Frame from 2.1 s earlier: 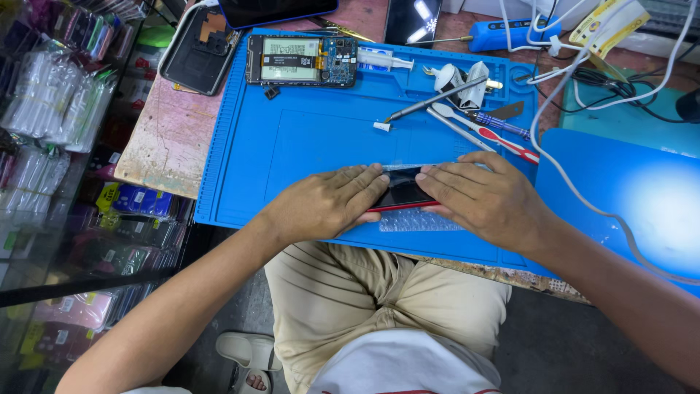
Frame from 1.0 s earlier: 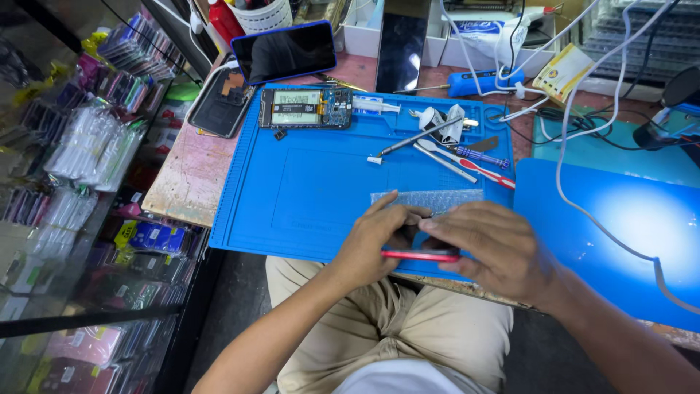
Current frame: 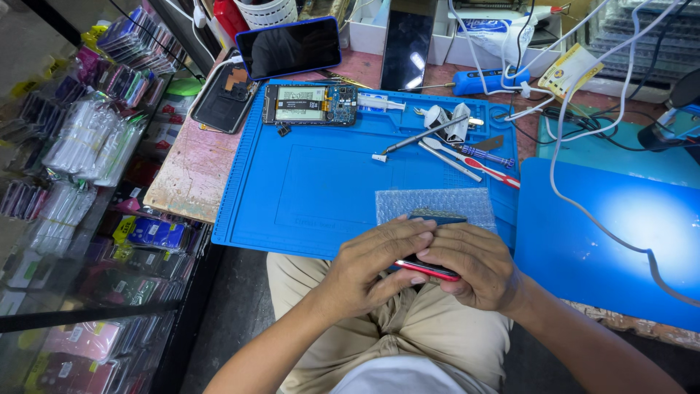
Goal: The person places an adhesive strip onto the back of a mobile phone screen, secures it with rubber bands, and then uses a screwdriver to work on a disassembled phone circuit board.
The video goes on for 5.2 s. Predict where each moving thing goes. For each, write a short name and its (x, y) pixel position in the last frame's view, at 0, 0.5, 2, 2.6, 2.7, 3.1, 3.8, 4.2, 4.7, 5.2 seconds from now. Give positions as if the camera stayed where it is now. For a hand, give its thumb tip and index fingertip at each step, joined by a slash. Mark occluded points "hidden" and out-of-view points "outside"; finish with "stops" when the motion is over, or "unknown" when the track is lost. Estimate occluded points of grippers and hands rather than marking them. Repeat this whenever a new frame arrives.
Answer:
red smartphone with black screen: (431, 250) (428, 249) (396, 247) (417, 241) (419, 242) (425, 236) (436, 236) (442, 239) (452, 252) (429, 255)
left hand: (425, 282)/(430, 240) (422, 282)/(424, 235) (395, 263)/(392, 243) (409, 259)/(411, 232) (416, 256)/(414, 236) (412, 251)/(409, 234) (422, 250)/(420, 232) (433, 252)/(433, 230) (434, 258)/(438, 241) (406, 259)/(402, 246)
right hand: (442, 289)/(426, 250) (432, 290)/(421, 251) (411, 265)/(405, 237) (432, 258)/(425, 232) (429, 257)/(424, 232) (443, 259)/(435, 227) (455, 256)/(447, 229) (451, 257)/(447, 232) (461, 280)/(456, 247) (445, 283)/(433, 248)

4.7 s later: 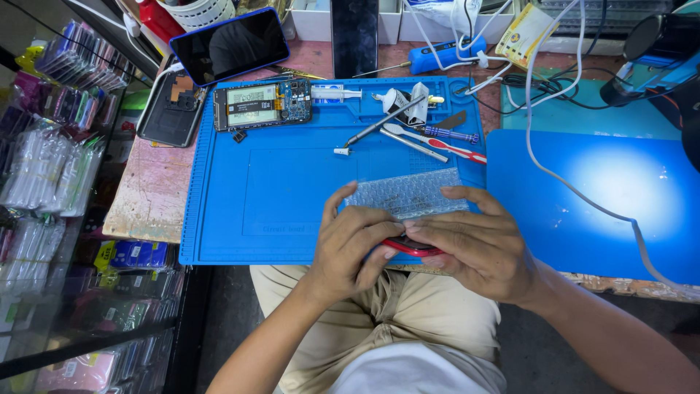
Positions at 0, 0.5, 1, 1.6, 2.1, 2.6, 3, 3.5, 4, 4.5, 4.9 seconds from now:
red smartphone with black screen: (409, 239) (387, 244) (393, 251) (418, 183) (400, 214) (390, 219) stops
yellow rubber band: hidden hidden hidden hidden hidden hidden hidden hidden (349, 106) (345, 140) (354, 144)
yellow rubber band: hidden hidden hidden hidden hidden hidden hidden hidden hidden (350, 114) (320, 120)
left hand: (398, 246)/(398, 228) (369, 251)/(362, 239) (369, 264)/(371, 249) (366, 191)/(357, 157) (406, 196)/(405, 184) unknown
right hand: (424, 265)/(415, 232) (411, 270)/(393, 236) (416, 281)/(395, 244) (433, 193)/(417, 182) (488, 109)/(486, 108) (461, 138)/(466, 135) (456, 140)/(460, 132) (451, 147)/(451, 136) (454, 144)/(456, 137) (439, 141)/(440, 118) (446, 166)/(438, 154)

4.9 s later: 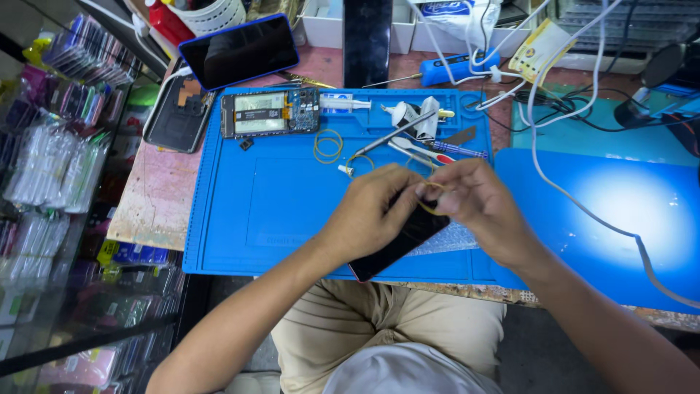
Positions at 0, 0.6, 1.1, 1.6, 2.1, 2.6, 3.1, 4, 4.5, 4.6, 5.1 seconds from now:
red smartphone with black screen: (400, 239) (400, 239) (400, 239) (400, 239) (400, 239) (400, 239) (400, 239) (422, 233) (432, 221) (434, 221) (437, 229)
slim silver screwdriver: (389, 137) (393, 138) (414, 171) stops
crumpled white glue tube: (415, 117) (415, 117) (410, 118) (416, 125) (416, 122) (415, 124) (416, 123) (436, 128) stops
small white glue cap: (345, 170) (350, 172) (349, 120) (378, 108) (382, 116) (382, 120) (376, 109) stops
yellow rubber band: (361, 166) (361, 166) hidden hidden hidden hidden hidden (427, 198) (467, 206) (469, 214) (446, 230)
yellow rubber band: (433, 198) hidden hidden (384, 112) stops
left hand: (419, 190)/(423, 185) (345, 173)/(353, 162) (347, 127)/(345, 119) (377, 109)/(369, 110) (382, 115)/(377, 114) (384, 120)/(375, 119) (393, 163)/(383, 141) (433, 242)/(417, 196) (440, 227)/(439, 205) (439, 230)/(438, 207) (428, 236)/(434, 213)
right hand: (452, 192)/(444, 179) (493, 58)/(487, 46) (398, 133)/(411, 98) (406, 141)/(410, 106) (404, 139)/(406, 105) (403, 141)/(404, 106) (429, 108)/(434, 76) (466, 217)/(461, 170) (457, 219)/(454, 197) (456, 226)/(451, 197) (449, 255)/(444, 206)

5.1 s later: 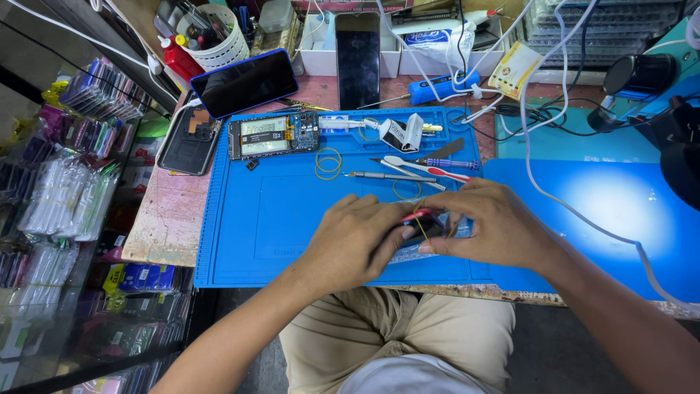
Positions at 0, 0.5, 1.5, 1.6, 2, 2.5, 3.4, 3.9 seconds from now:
red smartphone with black screen: (416, 228) (401, 233) (434, 246) (430, 231) (414, 225) (398, 247) (402, 190) (414, 224)
yellow rubber band: (421, 225) (442, 234) (442, 242) (437, 231) (434, 222) (442, 239) (421, 162) (421, 222)
left hand: (406, 232)/(410, 211) (405, 201)/(416, 192) (423, 260)/(429, 240) (415, 240)/(417, 222) (411, 215)/(417, 194) (423, 231)/(428, 222) (391, 161)/(394, 145) (398, 237)/(402, 219)
right hand: (429, 253)/(422, 208) (443, 281)/(437, 271) (432, 211)/(413, 207) (428, 214)/(407, 215) (458, 213)/(427, 199) (434, 210)/(409, 196) (494, 186)/(478, 164) (420, 243)/(416, 217)

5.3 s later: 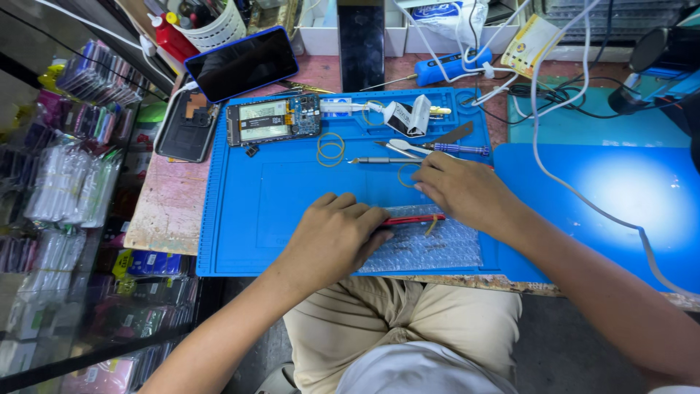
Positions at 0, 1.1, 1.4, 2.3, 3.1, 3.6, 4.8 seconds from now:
red smartphone with black screen: (399, 222) (464, 195) (455, 208) (472, 232) (465, 231) (458, 227) (458, 227)
disassembled phone with exposed circuit board: (273, 119) (273, 119) (276, 108) (248, 169) (224, 158) stops
yellow rubber band: (433, 224) (499, 157) (467, 158) (480, 187) (472, 185) (462, 182) (461, 185)
red SIM card tray: hidden hidden hidden (256, 123) hidden hidden (291, 118)
left hand: (387, 237)/(380, 222) (415, 210)/(408, 164) (268, 140)/(269, 80) (255, 215)/(261, 157) (280, 129)/(277, 130) (273, 118)/(278, 111) (293, 130)/(300, 127)
right hand: (419, 192)/(421, 182) (465, 219)/(458, 186) (462, 218)/(455, 191) (477, 244)/(471, 223) (469, 239)/(464, 219) (462, 238)/(456, 217) (461, 238)/(457, 222)

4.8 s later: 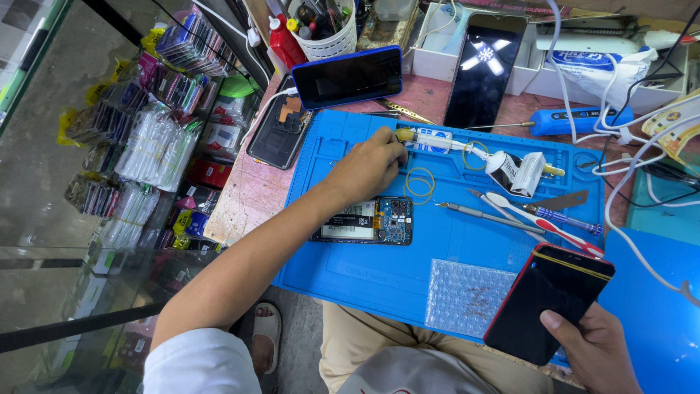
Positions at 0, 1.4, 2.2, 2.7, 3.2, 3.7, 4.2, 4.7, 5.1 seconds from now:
red smartphone with black screen: (549, 304) (504, 288) (504, 288) (504, 288) (504, 288) (504, 288) (515, 292) (518, 283) (530, 282)
yellow rubber band: (572, 266) (483, 237) (483, 237) (483, 237) (483, 237) (483, 237) (507, 243) (514, 228) (522, 220)
red SIM card tray: (400, 153) (375, 160) (366, 168) (368, 169) (383, 165) (407, 181) (458, 280) (455, 253) (491, 241)
tiny white SIM card: hidden hidden hidden (394, 156) (395, 163) (414, 179) (469, 280) (462, 251) (494, 240)
left hand: (396, 163)/(403, 160) (366, 160)/(364, 165) (364, 174)/(372, 157) (367, 172)/(373, 160) (384, 168)/(392, 160) (408, 181)/(410, 177) (467, 279)/(466, 276) (459, 251)/(458, 248) (486, 236)/(486, 236)
right hand: (549, 316)/(544, 293) (406, 164)/(403, 156) (400, 167)/(402, 155) (394, 160)/(390, 152) (401, 166)/(403, 159) (418, 180)/(416, 176) (515, 289)/(546, 268) (527, 268)/(519, 263) (545, 257)/(521, 250)

